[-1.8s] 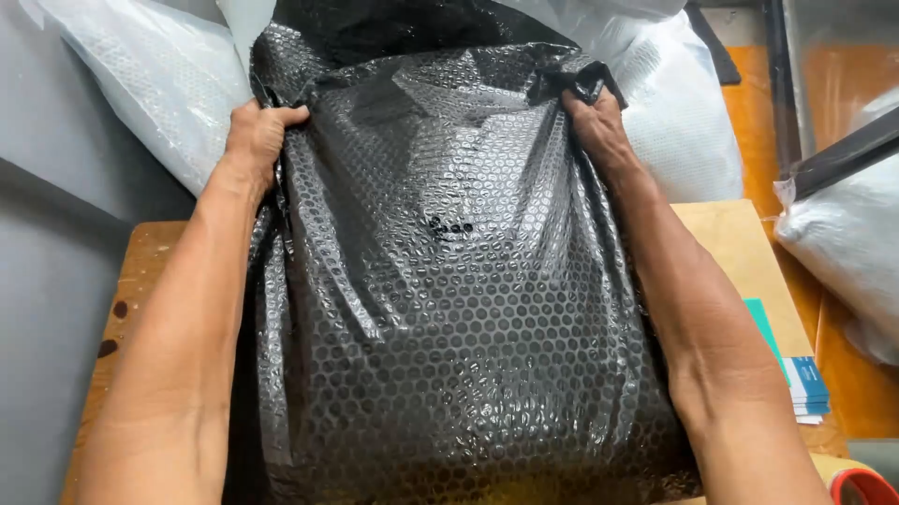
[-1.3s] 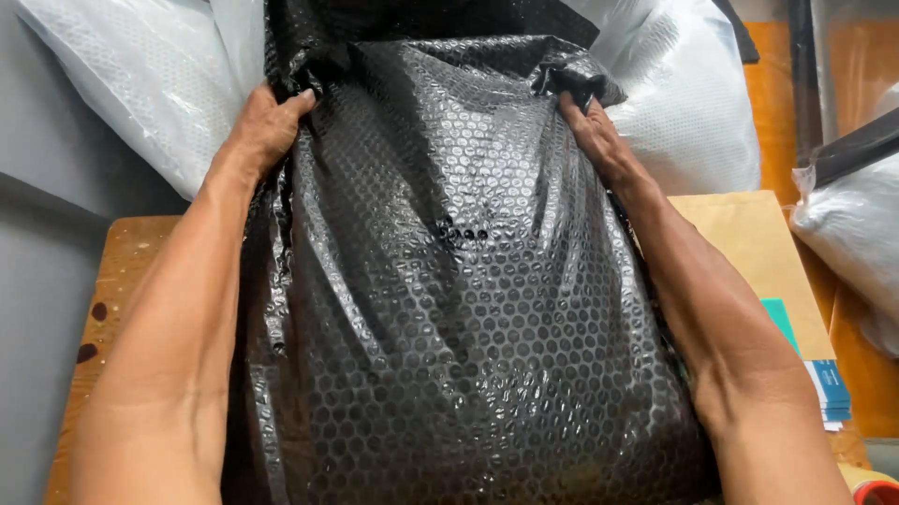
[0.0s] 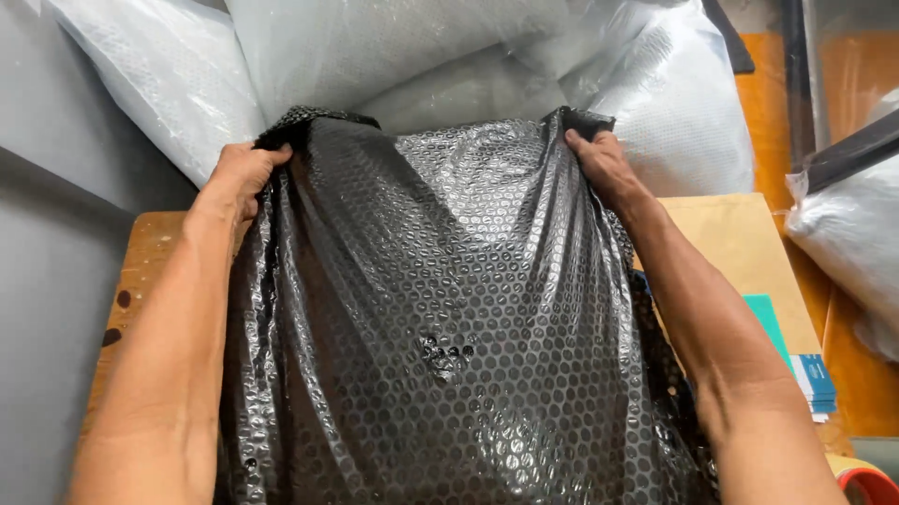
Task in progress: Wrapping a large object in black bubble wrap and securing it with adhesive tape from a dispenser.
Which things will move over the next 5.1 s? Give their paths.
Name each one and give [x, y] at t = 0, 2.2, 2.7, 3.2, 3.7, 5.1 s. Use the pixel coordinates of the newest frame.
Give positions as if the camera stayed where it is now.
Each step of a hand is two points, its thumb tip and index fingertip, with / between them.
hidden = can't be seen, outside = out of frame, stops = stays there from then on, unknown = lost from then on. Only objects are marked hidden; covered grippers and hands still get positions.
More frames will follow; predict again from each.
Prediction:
large package in black bubble wrap: [449, 323] [539, 233] [545, 474] [472, 433] [459, 428] [452, 452]
small light blue brush: hidden outside outside [713, 452] [750, 481] hidden
left hand: [298, 151]/[282, 153] [106, 264]/[135, 259] outside outside outside outside
right hand: [559, 135]/[568, 160] outside outside [706, 455]/[687, 421] [747, 474]/[746, 469] [687, 480]/[685, 464]

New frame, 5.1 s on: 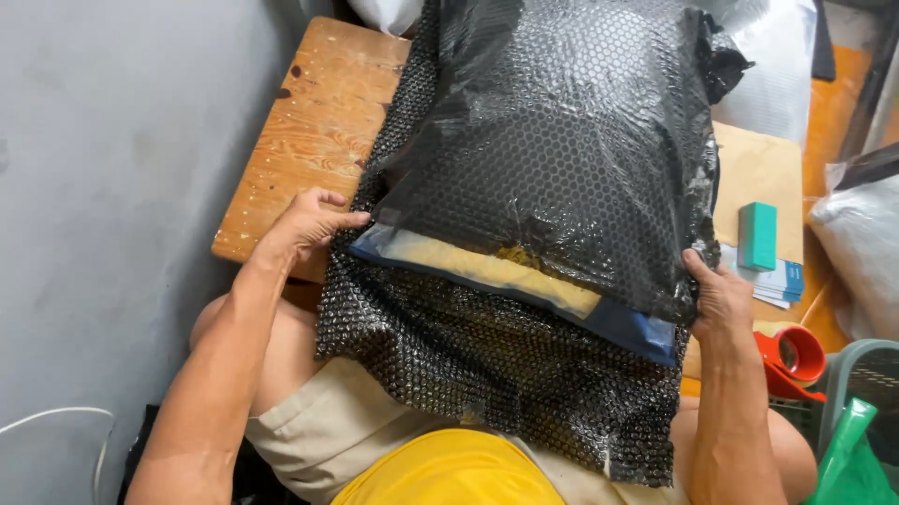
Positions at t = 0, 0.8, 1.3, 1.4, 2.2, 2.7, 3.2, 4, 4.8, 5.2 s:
large package in black bubble wrap: [548, 175] [563, 160] [582, 154] [578, 150] [553, 147] [556, 149] [557, 149] [562, 167] [538, 193] [544, 178]
left hand: [358, 221]/[344, 207] [407, 158]/[396, 174] [392, 163]/[384, 170] [395, 170]/[388, 172] [397, 156]/[390, 149] [389, 127]/[359, 97] [505, 202]/[500, 126] [518, 284]/[579, 234] [513, 245]/[574, 230] [520, 238]/[578, 223]
right hand: [694, 256]/[695, 255] [692, 273]/[692, 282] [740, 248]/[753, 238] [735, 202]/[754, 180] [609, 189]/[663, 152] [516, 218]/[573, 154] [520, 217]/[586, 157] [469, 406]/[483, 357] [477, 366]/[467, 379] [512, 347]/[506, 337]

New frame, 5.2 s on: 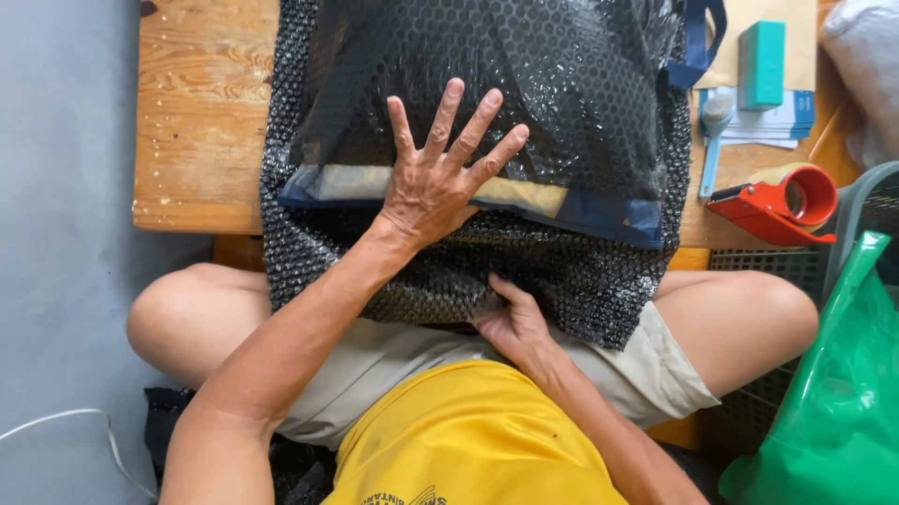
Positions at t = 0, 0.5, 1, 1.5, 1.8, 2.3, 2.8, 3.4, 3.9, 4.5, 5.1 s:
large package in black bubble wrap: [478, 77] [491, 70] [493, 62] [475, 72] [460, 70] [489, 94] [493, 95] [492, 69] [474, 27] [502, 40] [506, 37]
left hand: [466, 162]/[526, 129] [467, 152]/[538, 113] [483, 178]/[536, 129] [289, 256]/[263, 260] [283, 262]/[301, 245] [264, 313]/[255, 306] [252, 331]/[250, 310] [150, 221]/[149, 224] [205, 64]/[202, 82] [497, 99]/[493, 38] [503, 80]/[489, 54]
right hand: [490, 283]/[482, 272] [484, 366]/[499, 394] [488, 377]/[502, 400] [483, 372]/[503, 405] [488, 370]/[511, 402] [672, 337]/[648, 320] [620, 356]/[685, 316] [717, 280]/[735, 255] [696, 88]/[689, 114] [702, 77]/[696, 125] [726, 183]/[725, 159]

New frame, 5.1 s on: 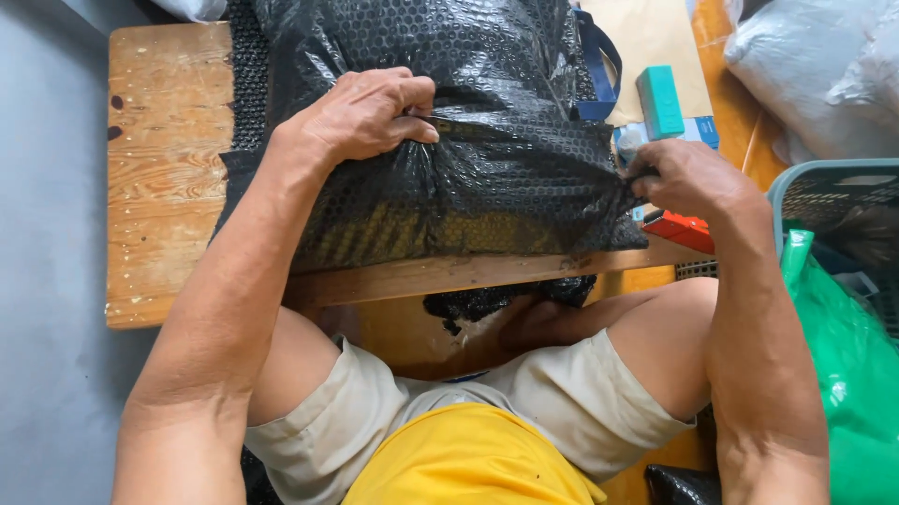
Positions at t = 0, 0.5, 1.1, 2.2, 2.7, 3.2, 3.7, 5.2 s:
large package in black bubble wrap: [428, 105] [420, 96] [411, 102] [412, 71] [415, 78] [421, 80] [427, 88] [417, 82]
red tape dispenser: [681, 230] [681, 230] [681, 230] [681, 230] [681, 230] [681, 230] [681, 230] [456, 137]
left hand: [431, 138]/[416, 120] [430, 144]/[411, 124] [252, 199]/[244, 181] [456, 184]/[442, 111] [457, 179]/[443, 107] [458, 182]/[449, 108] [456, 173]/[450, 107] [335, 93]/[372, 30]
right hand: [636, 190]/[631, 172] [456, 143]/[459, 118] [455, 136]/[467, 124] [459, 127]/[502, 110] [436, 158]/[456, 86] [482, 144]/[521, 84] [678, 120]/[699, 113] [465, 121]/[469, 161]

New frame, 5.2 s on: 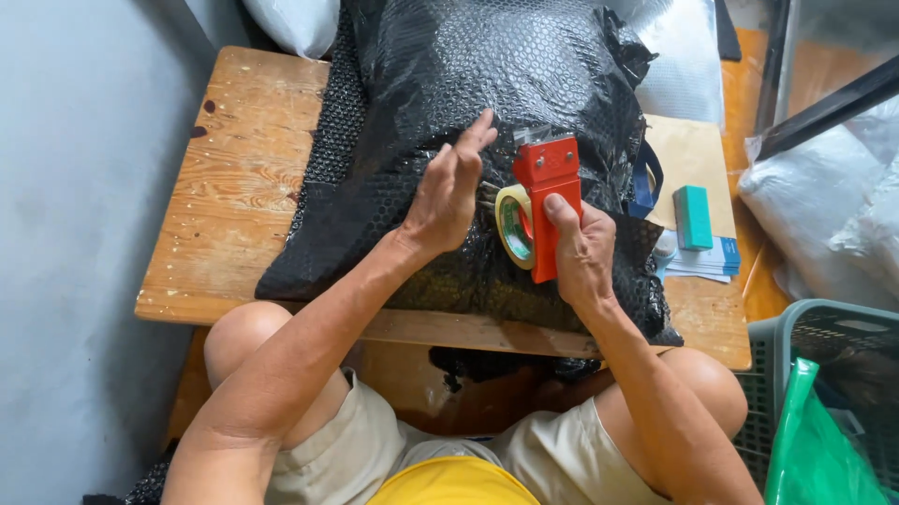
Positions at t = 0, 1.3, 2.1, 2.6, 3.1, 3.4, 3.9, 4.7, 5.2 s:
red tape dispenser: [541, 206] [519, 198] [527, 207] [515, 198] [515, 201] [514, 200] [517, 200] [524, 190] [557, 200]
piece of clear tape: hidden hidden hidden hidden hidden hidden hidden [491, 114] [401, 116]
left hand: [466, 148]/[491, 102] [517, 79]/[489, 35] [549, 132]/[559, 80] [544, 194]/[582, 176] [540, 199]/[579, 180] [540, 201]/[579, 181] [528, 199]/[573, 185] [534, 193]/[508, 136] [475, 180]/[462, 97]
right hand: [551, 194]/[542, 228] [518, 192]/[510, 218] [517, 188]/[512, 221] [518, 194]/[509, 226] [518, 198]/[513, 232] [516, 200]/[512, 230] [518, 198]/[514, 231] [526, 172]/[518, 210] [574, 186]/[549, 208]

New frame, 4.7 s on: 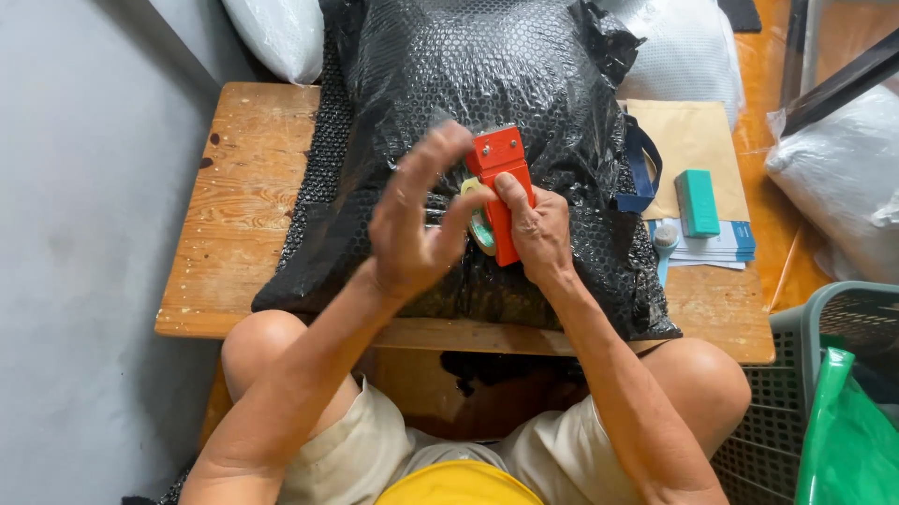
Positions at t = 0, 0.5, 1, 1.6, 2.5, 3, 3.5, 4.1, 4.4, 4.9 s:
large package in black bubble wrap: [478, 147] [478, 147] [478, 147] [478, 147] [478, 147] [478, 147] [478, 147] [483, 154] [484, 156] [492, 159]
red tape dispenser: [499, 194] [527, 202] [753, 265] [727, 302] [727, 302] [727, 302] [727, 302] [727, 302] [727, 302] hidden
piece of clear tape: [442, 123] [373, 131] [383, 115] [366, 119] [485, 159] [484, 166] [500, 155] [510, 138] [519, 137] [502, 198]
left hand: [497, 196]/[457, 144] [458, 186]/[425, 107] [467, 184]/[429, 100] [461, 181]/[417, 99] [368, 132]/[450, 115] [387, 136]/[445, 110] [470, 172]/[429, 105] [480, 192]/[468, 180] [480, 192]/[469, 184] [476, 180]/[465, 162]
right hand: [503, 175]/[500, 213] [547, 186]/[527, 209] [725, 263]/[740, 290] [608, 230]/[632, 217] [533, 171]/[517, 176] [504, 179]/[507, 178] [516, 176]/[523, 175] [529, 167]/[538, 161] [539, 154]/[544, 154] [517, 180]/[530, 161]

